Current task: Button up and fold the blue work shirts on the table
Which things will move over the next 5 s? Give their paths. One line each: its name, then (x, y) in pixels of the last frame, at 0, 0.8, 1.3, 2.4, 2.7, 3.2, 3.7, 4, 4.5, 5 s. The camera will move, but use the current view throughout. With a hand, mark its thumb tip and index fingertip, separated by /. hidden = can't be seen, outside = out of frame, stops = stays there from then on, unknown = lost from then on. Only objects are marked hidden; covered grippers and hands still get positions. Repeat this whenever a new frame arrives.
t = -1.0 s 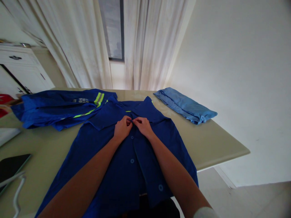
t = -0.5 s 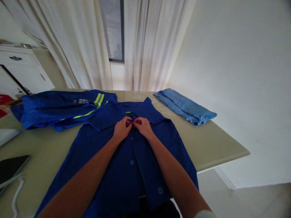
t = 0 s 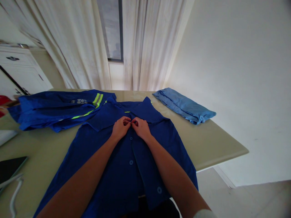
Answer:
dark blue button-up work shirt: (129, 149) (129, 149) (129, 149) (132, 135) (131, 137) stops
left hand: (130, 123)/(130, 121) (130, 121)/(128, 119) (130, 122)/(129, 120) (130, 121)/(132, 120) (132, 130)/(132, 129) (130, 126)/(131, 126) stops

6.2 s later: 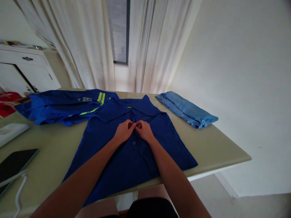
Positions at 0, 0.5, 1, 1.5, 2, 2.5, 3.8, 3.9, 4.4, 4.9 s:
left hand: (133, 124)/(133, 125) (133, 125)/(133, 125) (133, 124)/(133, 124) (132, 124)/(132, 123) (135, 126)/(137, 124) (135, 127)/(137, 123) (139, 143)/(139, 144) (139, 142)/(139, 145) (140, 142)/(141, 144) (140, 146)/(140, 145)
right hand: (136, 127)/(135, 126) (135, 126)/(135, 126) (135, 127)/(135, 126) (134, 126)/(135, 126) (135, 123)/(136, 125) (136, 123)/(135, 125) (144, 145)/(146, 144) (144, 145)/(145, 141) (145, 142)/(144, 138) (144, 145)/(143, 142)

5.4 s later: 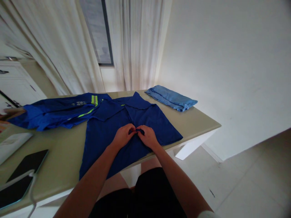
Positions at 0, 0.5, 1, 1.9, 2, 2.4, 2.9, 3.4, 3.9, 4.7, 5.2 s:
left hand: (135, 132)/(135, 131) (134, 132)/(135, 131) (133, 131)/(134, 131) (136, 134)/(136, 133) (135, 135)/(136, 134) (134, 132)/(135, 132) (133, 131)/(134, 132) (128, 130)/(130, 129) (131, 128)/(130, 129) (131, 131)/(131, 127) (133, 132)/(132, 130)
right hand: (139, 131)/(135, 129) (137, 133)/(135, 130) (136, 131)/(134, 130) (138, 131)/(136, 130) (137, 131)/(136, 130) (137, 132)/(136, 130) (137, 130)/(136, 133) (130, 129)/(130, 129) (132, 130)/(132, 129) (134, 129)/(132, 128) (137, 125)/(135, 124)

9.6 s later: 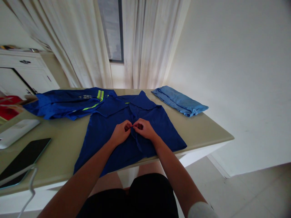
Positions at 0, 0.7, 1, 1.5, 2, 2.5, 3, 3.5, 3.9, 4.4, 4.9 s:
left hand: (131, 129)/(132, 128) (135, 128)/(131, 126) (134, 127)/(132, 127) (135, 126)/(133, 128) (134, 134)/(134, 128) (135, 133)/(134, 131) stops
right hand: (133, 128)/(133, 127) (136, 128)/(136, 124) (136, 128)/(137, 125) (137, 127)/(137, 125) (136, 128)/(136, 127) (139, 124)/(140, 125) (135, 129)/(135, 129) (135, 129)/(134, 129) (134, 128)/(135, 128) (134, 129)/(134, 129) (135, 124)/(136, 126)

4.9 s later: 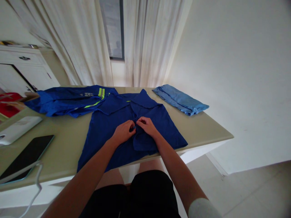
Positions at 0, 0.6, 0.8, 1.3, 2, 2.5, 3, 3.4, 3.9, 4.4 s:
dark blue button-up work shirt: (132, 125) (134, 124) (135, 129) (136, 130) (139, 125) (135, 117) (133, 139) (132, 138) (134, 136) (132, 130)
left hand: (135, 129)/(134, 129) (136, 132)/(138, 131) (134, 143)/(137, 134) (130, 165)/(136, 148) (94, 112)/(97, 107) (96, 124)/(87, 122) (93, 134)/(88, 130) (100, 122)/(100, 120) (121, 128)/(120, 119) (121, 119)/(117, 112)
right hand: (137, 122)/(137, 124) (144, 142)/(140, 133) (139, 149)/(134, 145) (162, 161)/(157, 145) (190, 106)/(184, 103) (174, 114)/(177, 114) (173, 127)/(173, 122) (164, 118)/(163, 117) (162, 114)/(162, 113) (146, 112)/(148, 108)

